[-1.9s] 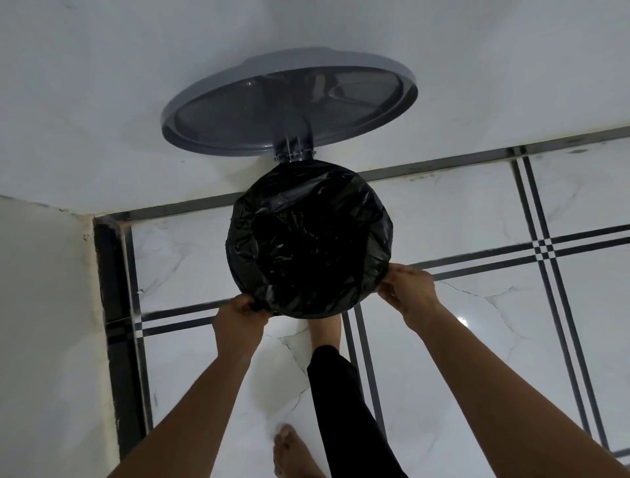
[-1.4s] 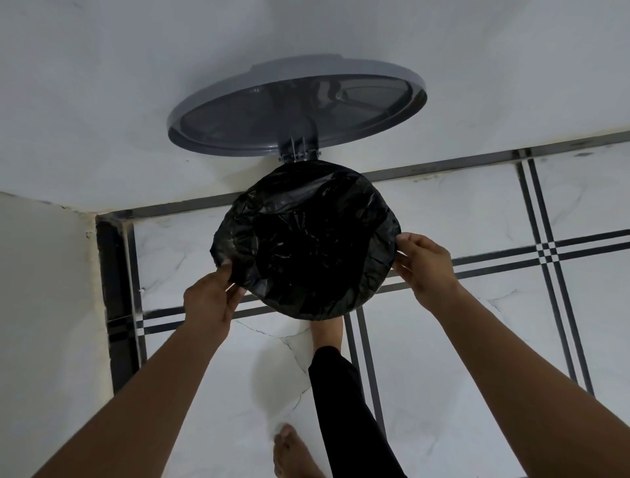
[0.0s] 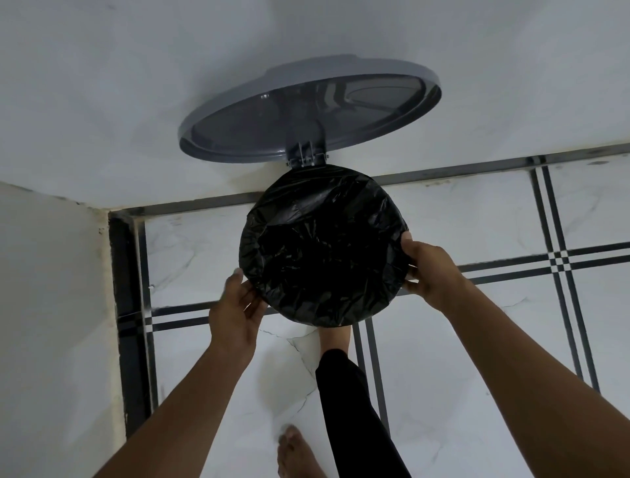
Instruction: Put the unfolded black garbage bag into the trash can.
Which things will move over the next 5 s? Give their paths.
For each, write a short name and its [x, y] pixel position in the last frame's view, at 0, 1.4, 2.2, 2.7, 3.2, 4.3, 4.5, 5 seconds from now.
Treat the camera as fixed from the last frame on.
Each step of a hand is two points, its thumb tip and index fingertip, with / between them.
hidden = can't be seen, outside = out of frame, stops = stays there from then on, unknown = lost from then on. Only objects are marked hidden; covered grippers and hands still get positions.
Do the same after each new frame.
left hand: [246, 273]/[256, 276] [277, 210]/[273, 193] [262, 199]/[275, 192] [236, 213]/[245, 214] [240, 250]/[258, 259] [265, 235]/[251, 222] [275, 212]/[278, 189] [255, 200]/[272, 193]
right hand: [401, 236]/[390, 247] [358, 188]/[349, 176] [355, 173]/[344, 170] [376, 171]/[372, 172] [308, 251]/[314, 251] [318, 247]/[311, 240] [332, 208]/[319, 183] [348, 174]/[341, 168]

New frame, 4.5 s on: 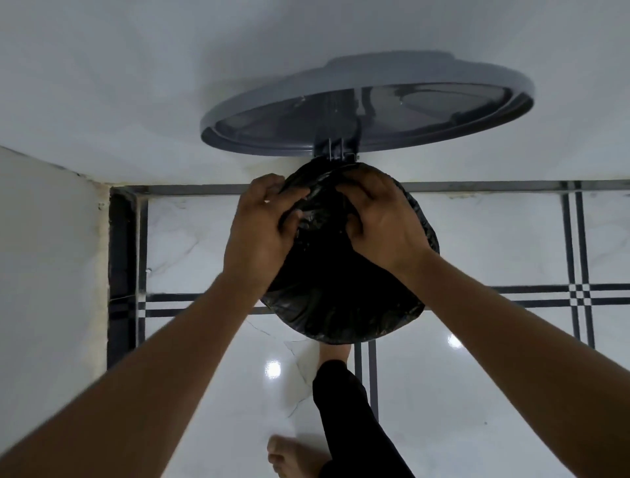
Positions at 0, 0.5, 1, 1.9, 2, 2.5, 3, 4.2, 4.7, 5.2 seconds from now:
left hand: [293, 213]/[300, 188] [272, 195]/[292, 190] [270, 195]/[277, 207] [260, 293]/[261, 281] [262, 292]/[267, 285] [298, 337]/[276, 277] [264, 293]/[270, 294] [264, 293]/[262, 294] [254, 278]/[270, 282] [248, 277]/[276, 278]
right hand: [357, 216]/[345, 186] [380, 180]/[371, 172] [375, 170]/[372, 174] [424, 283]/[418, 272] [428, 284]/[421, 273] [420, 305]/[416, 274] [416, 298]/[409, 285] [430, 259]/[423, 257] [434, 252]/[407, 264] [434, 254]/[413, 256]

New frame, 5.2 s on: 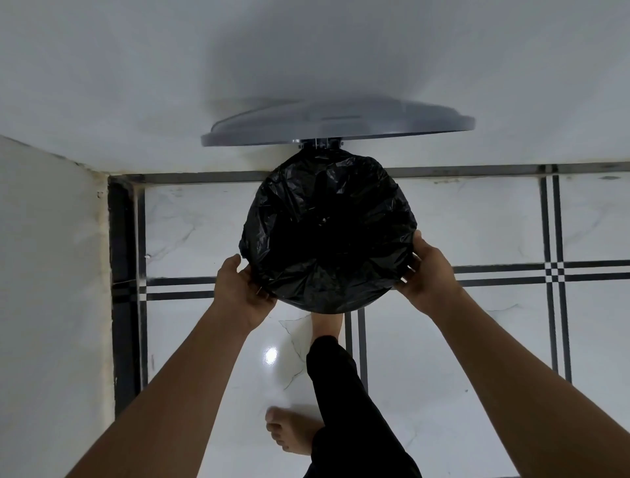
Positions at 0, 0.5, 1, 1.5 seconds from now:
left hand: [244, 257]/[269, 258] [253, 250]/[263, 255] [251, 258]/[259, 260] [247, 213]/[222, 209]
right hand: [413, 232]/[395, 236] [404, 243]/[390, 240] [423, 231]/[393, 246] [456, 192]/[450, 189]

